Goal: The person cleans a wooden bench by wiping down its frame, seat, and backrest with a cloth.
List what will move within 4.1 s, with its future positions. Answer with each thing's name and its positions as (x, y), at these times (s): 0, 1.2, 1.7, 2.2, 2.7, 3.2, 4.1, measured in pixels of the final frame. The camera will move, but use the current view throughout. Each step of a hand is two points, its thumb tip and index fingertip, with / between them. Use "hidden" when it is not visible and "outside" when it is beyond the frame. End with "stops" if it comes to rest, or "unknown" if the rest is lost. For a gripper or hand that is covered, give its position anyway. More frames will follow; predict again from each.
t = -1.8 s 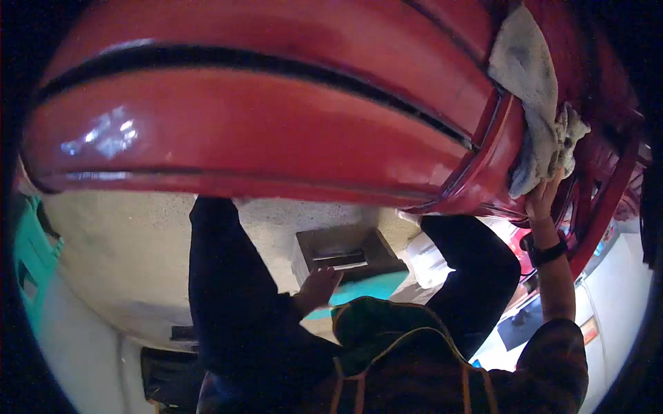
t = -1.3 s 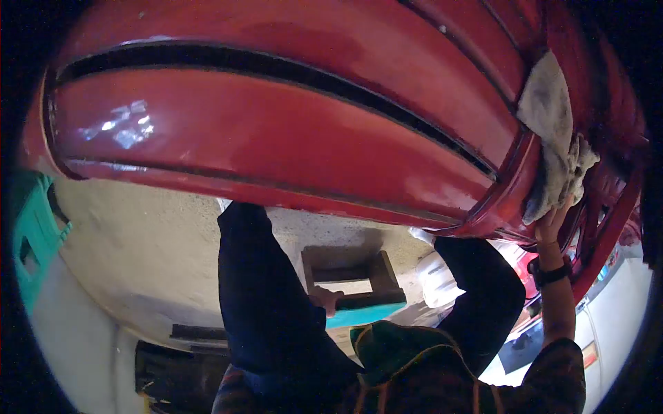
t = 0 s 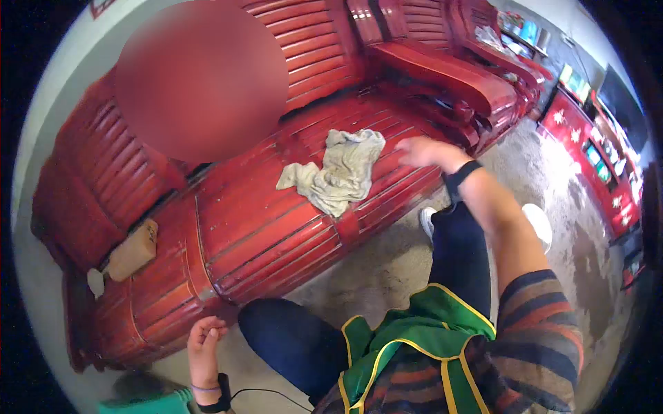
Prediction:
grey-beige cloth: (338, 171) (346, 164) (311, 171) (388, 209) (411, 271) (377, 232) (380, 243)
left hand: (214, 329)/(213, 318) (332, 176)/(330, 166) (350, 134)/(347, 101) (379, 232)/(378, 196) (434, 268)/(428, 261) (398, 200)/(393, 204) (392, 229)/(387, 237)
right hand: (401, 162)/(396, 151) (403, 200)/(396, 202) (351, 210)/(330, 213) (453, 196)/(442, 188) (447, 237)/(436, 233) (393, 214)/(390, 217) (389, 227)/(392, 224)

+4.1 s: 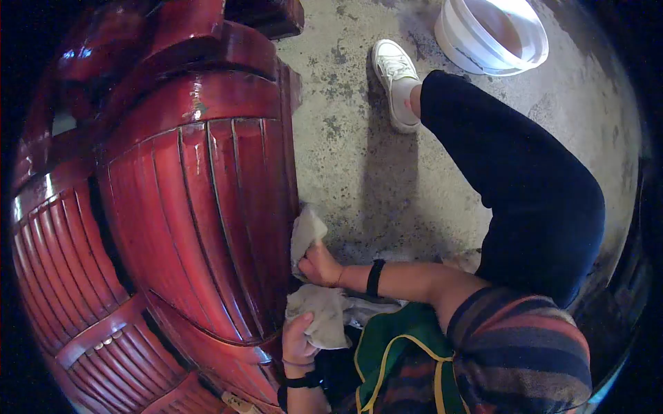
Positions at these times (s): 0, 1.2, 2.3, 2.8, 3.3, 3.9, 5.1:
grey-beige cloth: (316, 302) (314, 234) (293, 216) (314, 244) (315, 228) (322, 238) (326, 342)
left hand: (308, 317)/(313, 299) (300, 328)/(308, 300) (308, 338)/(303, 312) (317, 324)/(313, 300) (317, 313)/(314, 290) (324, 303)/(322, 278) outside/(319, 388)
right hand: (301, 254)/(298, 238) (285, 155)/(281, 153) (273, 65)/(287, 53) (300, 106)/(295, 111) (293, 101)/(295, 106) (289, 121)/(293, 121) (293, 172)/(278, 179)

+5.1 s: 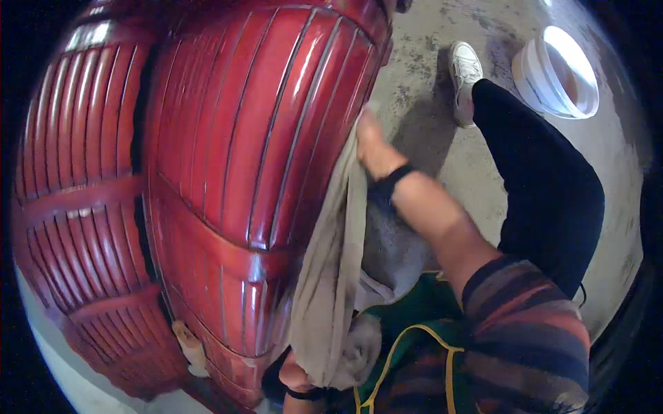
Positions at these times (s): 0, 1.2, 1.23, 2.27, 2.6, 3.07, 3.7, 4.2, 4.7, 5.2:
grey-beige cloth: (329, 274) (341, 333) (340, 330) (348, 319) (341, 297) (344, 314) (333, 336) (338, 319) (332, 343) (342, 331)
left hand: (300, 370)/(299, 325) (351, 413)/(359, 382) (350, 409)/(357, 379) (353, 378)/(356, 345) (348, 380)/(348, 344) (350, 369)/(354, 337) (343, 378)/(345, 344) (353, 390)/(357, 363) (348, 398)/(351, 381) (349, 392)/(351, 377)
right hand: (360, 111)/(342, 114) (322, 209)/(313, 206) (320, 218)/(313, 214) (314, 238)/(309, 237) (343, 166)/(335, 166) (313, 236)/(311, 232) (287, 254)/(302, 221) (296, 194)/(288, 161) (299, 285)/(280, 286) (315, 269)/(299, 270)

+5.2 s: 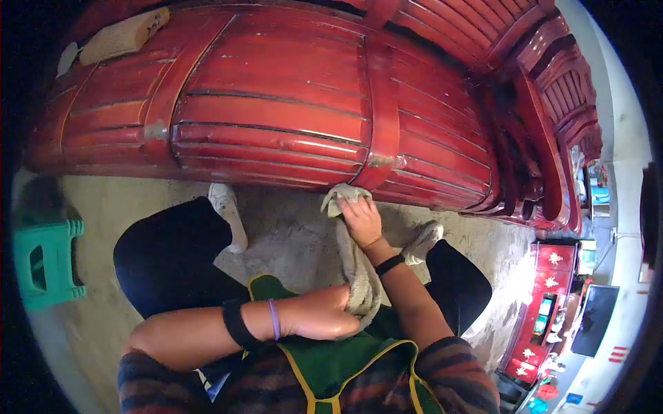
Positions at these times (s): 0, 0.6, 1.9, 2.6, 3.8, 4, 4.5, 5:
grey-beige cloth: (356, 269) (338, 272) (308, 266) (368, 233) (304, 115) (371, 77) (352, 105) (345, 108)
left hand: (351, 325)/(372, 309) (338, 323)/(356, 299) (315, 328)/(337, 300) (329, 320)/(350, 308) (194, 131)/(223, 119) (286, 50)/(307, 58) (379, 104)/(377, 77) (358, 103)/(367, 86)
right hand: (346, 212)/(340, 197) (301, 205)/(291, 190) (264, 192)/(246, 175) (466, 181)/(462, 170) (415, 267)/(397, 200) (404, 256)/(392, 198) (443, 214)/(436, 173) (470, 205)/(463, 169)

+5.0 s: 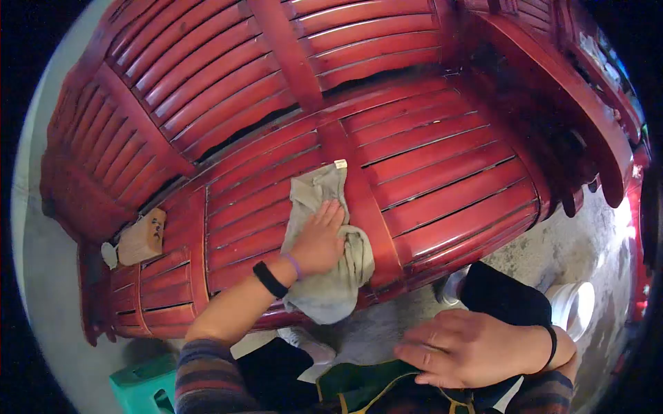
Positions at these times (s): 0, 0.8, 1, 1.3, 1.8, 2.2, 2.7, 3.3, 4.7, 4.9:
grey-beige cloth: (329, 248) (313, 178) (308, 178) (247, 187) (321, 174) (297, 178) (235, 200) (238, 286) (250, 216) (278, 216)
left hand: (338, 235)/(339, 206) (317, 148)/(311, 134) (303, 150)/(297, 139) (231, 179)/(225, 170) (317, 150)/(319, 136) (278, 166)/(274, 159) (216, 189)/(211, 183) (221, 280)/(209, 263) (236, 202)/(228, 188) (276, 195)/(269, 176)
right hand: (422, 381)/(403, 353) (375, 364)/(346, 329) (365, 355)/(336, 319) (380, 352)/(352, 318) (364, 375)/(339, 348) (353, 379)/(322, 352) (356, 381)/(325, 352) (352, 381)/(315, 352) (362, 379)/(334, 353) (364, 390)/(335, 367)

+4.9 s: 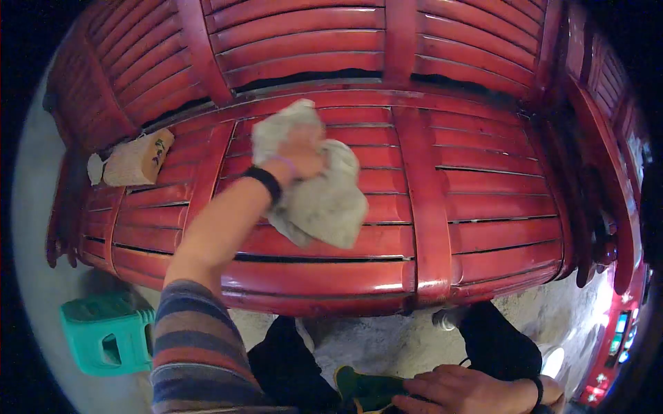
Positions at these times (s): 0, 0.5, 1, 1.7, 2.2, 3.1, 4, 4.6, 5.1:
grey-beige cloth: (316, 184) (276, 230) (245, 276) (261, 243) (259, 292) (256, 308) outside outside (303, 286)
left hand: (324, 159)/(320, 136) (277, 201)/(274, 171) (235, 259)/(226, 224) (247, 216)/(234, 194) (244, 289)/(214, 272) (210, 296)/(214, 286) outside outside (252, 331)/(257, 321)
right hand: outside/(404, 399) outside/(392, 404) outside/(419, 403) outside/(425, 412) outside outside/(403, 397) outside (407, 351)/(378, 329) (463, 211)/(455, 198)

